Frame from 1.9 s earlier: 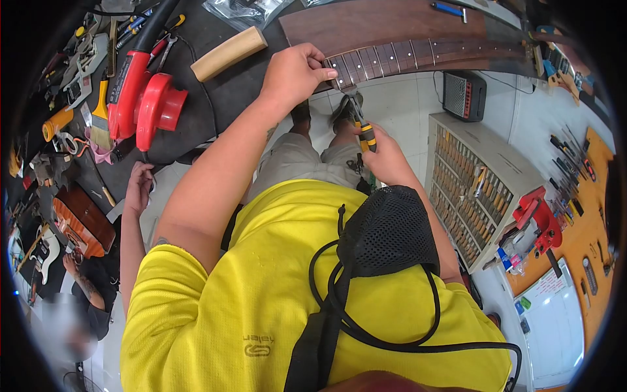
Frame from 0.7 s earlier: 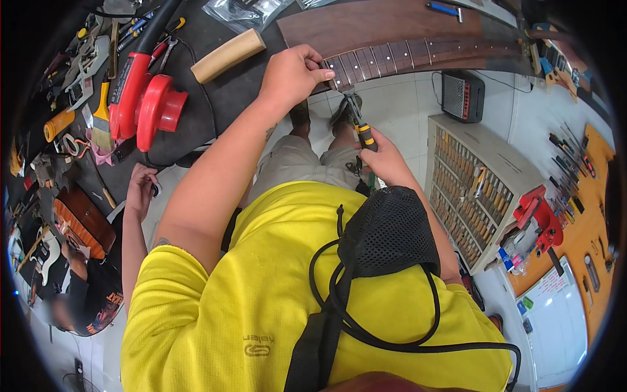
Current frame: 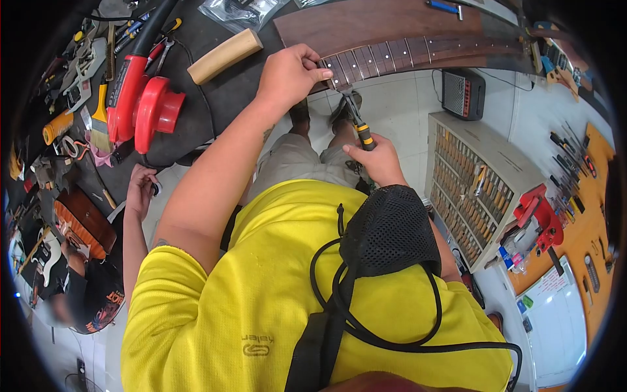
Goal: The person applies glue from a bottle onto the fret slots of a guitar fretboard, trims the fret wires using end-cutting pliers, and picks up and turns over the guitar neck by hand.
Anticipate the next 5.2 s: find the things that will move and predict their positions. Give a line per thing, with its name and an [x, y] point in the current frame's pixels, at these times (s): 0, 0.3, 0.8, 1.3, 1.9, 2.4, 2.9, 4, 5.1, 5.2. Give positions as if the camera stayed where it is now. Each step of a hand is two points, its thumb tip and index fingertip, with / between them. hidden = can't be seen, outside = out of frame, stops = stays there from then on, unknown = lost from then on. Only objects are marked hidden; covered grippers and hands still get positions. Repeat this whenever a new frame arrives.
right hand: [346, 146]/[356, 145] [347, 144]/[356, 146] [360, 147]/[357, 137] [359, 148]/[356, 139] [360, 154]/[353, 135] [360, 158]/[351, 133] [363, 159]/[354, 131] stops

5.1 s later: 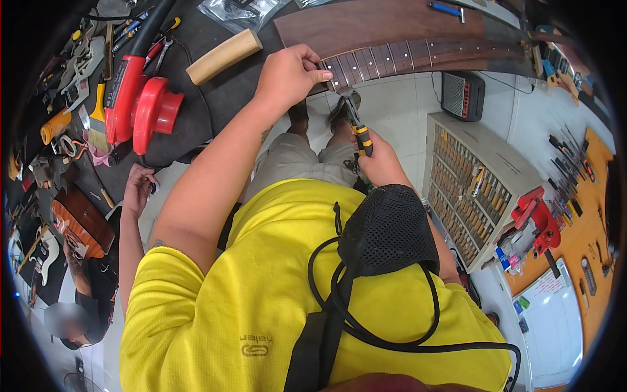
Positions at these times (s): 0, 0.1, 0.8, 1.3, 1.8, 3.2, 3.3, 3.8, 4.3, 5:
right hand: [366, 157]/[354, 134] [364, 159]/[353, 137] [364, 160]/[340, 144] [369, 157]/[366, 142] [366, 155]/[366, 143] [380, 157]/[359, 143] [379, 157]/[360, 142] [380, 158]/[363, 145] [378, 156]/[360, 141] [384, 147]/[352, 147]

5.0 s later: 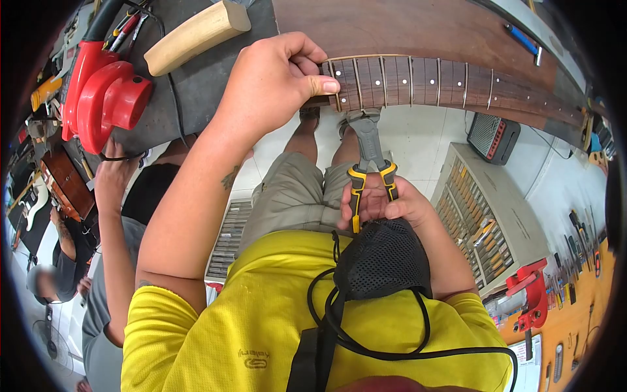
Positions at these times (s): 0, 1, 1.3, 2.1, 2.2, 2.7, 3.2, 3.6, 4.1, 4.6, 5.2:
yellow and black end-cutting pliers: [371, 165] [392, 164] [390, 162] [392, 158] [393, 158] [393, 160] [390, 161] [388, 162] [388, 160] [414, 160] [413, 158]
right hand: [388, 209]/[347, 192] [407, 210]/[364, 169] [397, 205]/[363, 170] [399, 202]/[366, 172] [400, 203]/[367, 173] [411, 204]/[366, 182] [400, 198]/[369, 188] [387, 201]/[373, 184] [399, 206]/[385, 188] [416, 202]/[404, 188] [423, 205]/[400, 186]

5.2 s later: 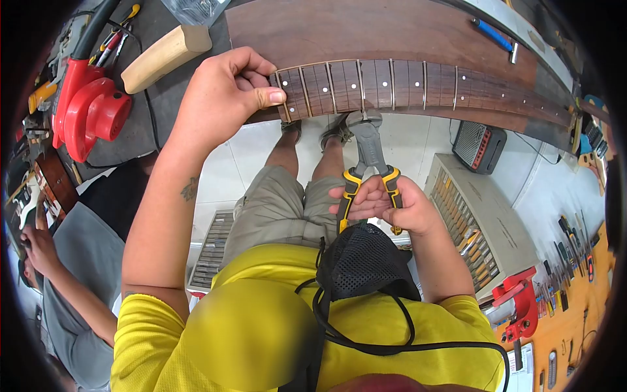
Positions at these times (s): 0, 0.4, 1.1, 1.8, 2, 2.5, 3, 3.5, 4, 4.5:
yellow and black end-cutting pliers: [371, 168] [371, 165] [370, 165] [369, 168] [367, 169] [363, 167] [367, 167] [393, 169] [393, 162] [393, 164]
right hand: [383, 217]/[357, 197] [382, 216]/[356, 194] [388, 211]/[341, 186] [373, 202]/[351, 199] [364, 206]/[347, 199] [368, 210]/[337, 174] [369, 204]/[348, 181] [396, 211]/[379, 190] [399, 203]/[378, 179] [398, 204]/[378, 181]

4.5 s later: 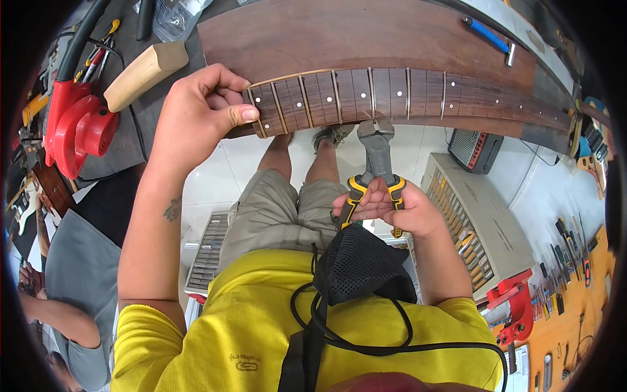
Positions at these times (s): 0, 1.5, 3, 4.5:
yellow and black end-cutting pliers: [377, 175] [376, 177] [378, 178] [363, 181]
right hand: [383, 216]/[361, 194] [386, 222]/[344, 185] [398, 222]/[339, 188] [360, 225]/[347, 214]

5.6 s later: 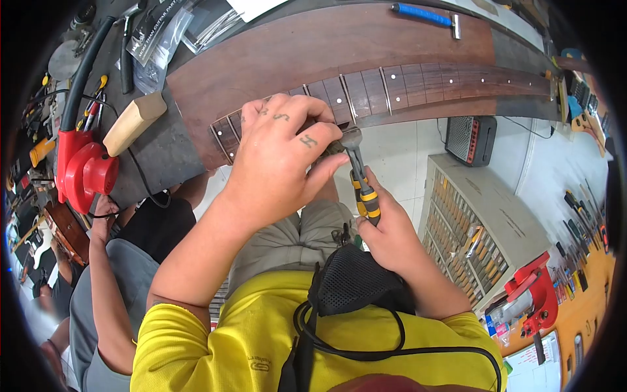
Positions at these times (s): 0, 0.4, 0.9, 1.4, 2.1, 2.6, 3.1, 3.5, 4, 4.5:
yellow and black end-cutting pliers: [361, 179] [360, 178] [364, 179] [365, 177] [360, 173] [362, 173] [364, 174] [364, 173] [365, 169] [389, 168]
left hand: [332, 156]/[336, 134] [317, 144]/[323, 123] [314, 147]/[321, 125] [317, 146]/[321, 125] [374, 203]/[370, 164] [382, 199]/[373, 159] [383, 201]/[373, 161] [381, 201]/[375, 168] [379, 198]/[375, 170] [399, 194]/[399, 160]
right hand: [361, 220]/[370, 169] [357, 217]/[373, 168] [356, 217]/[375, 170] [361, 216]/[370, 170] [355, 217]/[360, 176] [342, 231]/[362, 180] [341, 226]/[354, 190] [343, 211]/[355, 181] [345, 205]/[353, 181] [375, 214]/[379, 194]

